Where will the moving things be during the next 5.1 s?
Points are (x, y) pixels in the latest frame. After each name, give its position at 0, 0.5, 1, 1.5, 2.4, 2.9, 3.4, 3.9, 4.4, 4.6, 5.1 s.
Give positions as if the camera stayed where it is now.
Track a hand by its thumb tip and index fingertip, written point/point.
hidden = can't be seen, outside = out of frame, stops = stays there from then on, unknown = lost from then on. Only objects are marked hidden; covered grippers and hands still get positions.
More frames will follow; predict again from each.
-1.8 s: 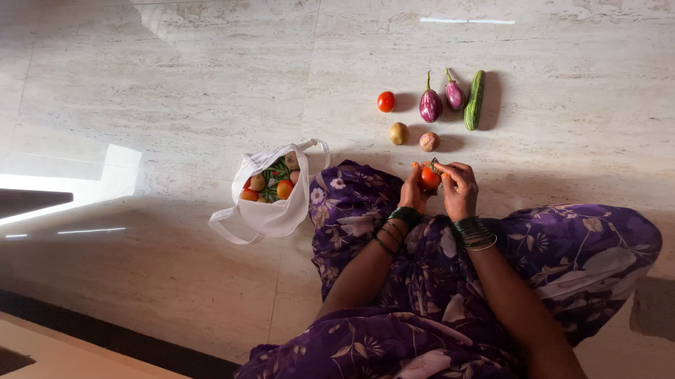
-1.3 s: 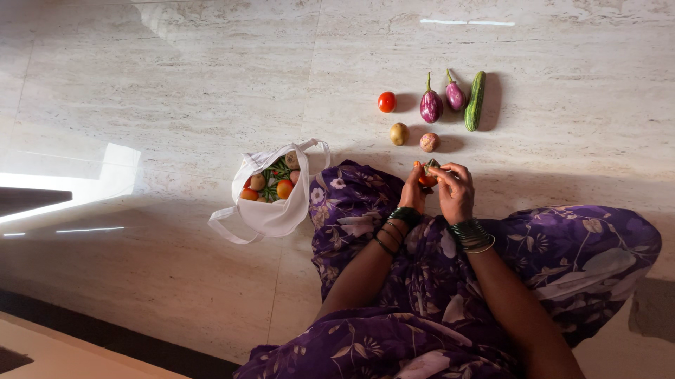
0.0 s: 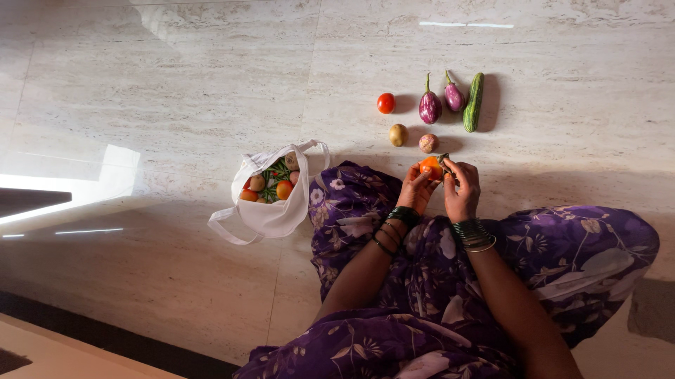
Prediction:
small greenish wiping cloth: (444, 161) (448, 161) (442, 163) (444, 161) (450, 158) (442, 168) (424, 171) (427, 170) (424, 177) (435, 173) (430, 168)
left hand: (426, 170)/(426, 162) (431, 177)/(431, 161) (434, 170)/(431, 162) (435, 166)/(431, 155) (434, 167)/(432, 161) (431, 164)/(433, 163) (401, 160)/(426, 167) (402, 160)/(424, 168) (401, 161)/(423, 164) (407, 160)/(429, 167) (410, 162)/(428, 169)
right hand: (449, 175)/(447, 159) (457, 170)/(454, 159) (445, 176)/(445, 165) (443, 173)/(446, 163) (455, 165)/(451, 153) (443, 172)/(442, 159) (429, 182)/(426, 174) (435, 182)/(429, 172) (434, 186)/(427, 183) (445, 178)/(442, 175) (443, 176)/(434, 163)

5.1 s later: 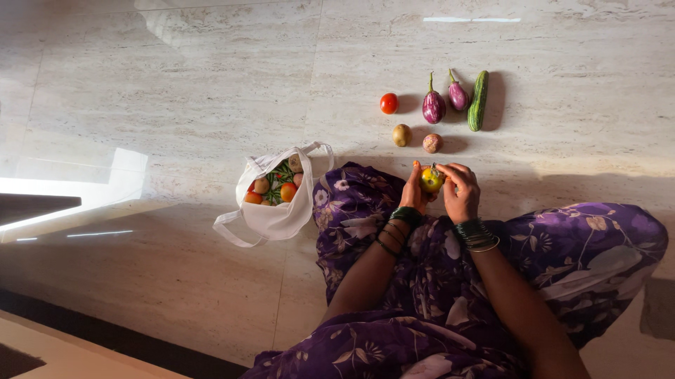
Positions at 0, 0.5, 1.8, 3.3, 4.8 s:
small greenish wiping cloth: (436, 169) (432, 175) (437, 167) (439, 163) (452, 164)
left hand: (415, 163)/(433, 170) (414, 163)/(432, 172) (425, 165)/(428, 160) (435, 174)/(429, 156) (438, 175)/(435, 161)
right hand: (448, 178)/(440, 164) (444, 183)/(432, 174) (448, 179)/(440, 163) (448, 175)/(441, 164) (461, 176)/(456, 161)

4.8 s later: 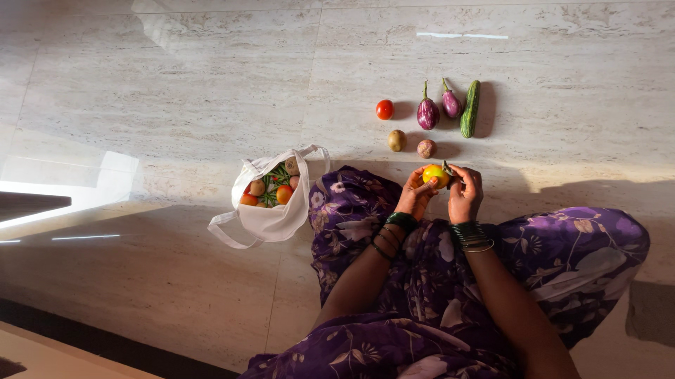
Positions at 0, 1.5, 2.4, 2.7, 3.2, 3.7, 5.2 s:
small greenish wiping cloth: (447, 168) (438, 165) (434, 173) (433, 169) (431, 181) (429, 176) (437, 170)
left hand: (433, 179)/(430, 166) (425, 173)/(433, 167) (404, 164)/(432, 177) (412, 166)/(434, 182) (408, 166)/(430, 173) (411, 170)/(429, 176) (413, 167)/(426, 164)
right hand: (456, 181)/(451, 166) (446, 177)/(443, 163) (444, 179)/(441, 171) (443, 181)/(437, 166) (440, 185)/(434, 181) (438, 185)/(430, 174) (443, 178)/(441, 165)

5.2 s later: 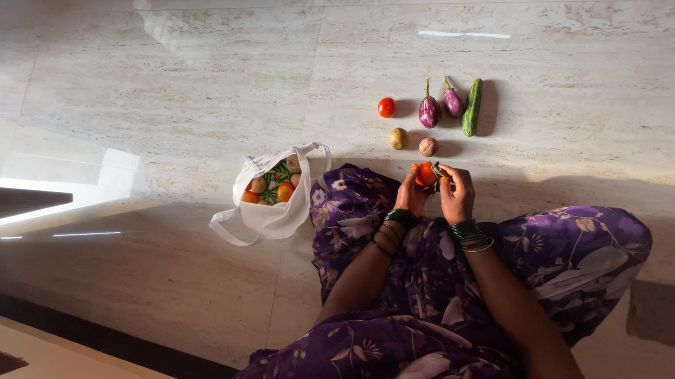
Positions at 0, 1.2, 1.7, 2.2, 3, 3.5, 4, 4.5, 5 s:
left hand: (413, 167)/(426, 164) (419, 172)/(425, 164) (423, 176)/(422, 165) (427, 176)/(422, 166) (426, 175)/(425, 162) (430, 176)/(426, 161) (427, 176)/(421, 164) stops

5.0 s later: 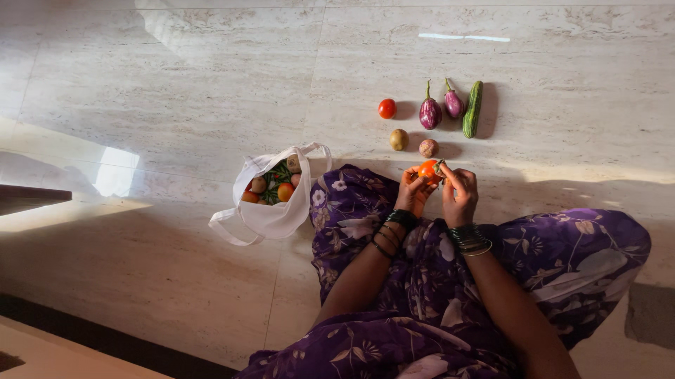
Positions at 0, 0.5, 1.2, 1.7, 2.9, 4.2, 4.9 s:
left hand: (424, 176)/(420, 168) (427, 176)/(423, 169) (431, 178)/(430, 161) (427, 176)/(421, 166) (428, 175)/(430, 161) (418, 166)/(436, 171) (421, 170)/(432, 170)

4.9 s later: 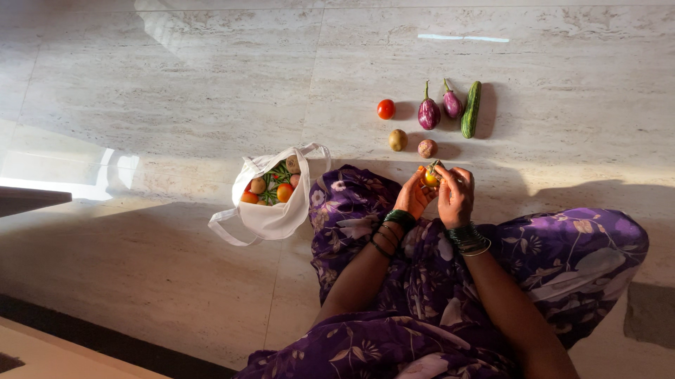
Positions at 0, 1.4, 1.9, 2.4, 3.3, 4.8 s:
orange-red tomato with a yellow-green top: (431, 177) (421, 179) (422, 182) (417, 175) (420, 178) (430, 173)
small greenish wiping cloth: (436, 167) (429, 174) (423, 174) (424, 173) (430, 171) (439, 167)
left hand: (419, 170)/(430, 170) (397, 166)/(423, 168) (403, 164)/(427, 170) (398, 166)/(418, 162) (411, 173)/(421, 166) (420, 176)/(425, 159)

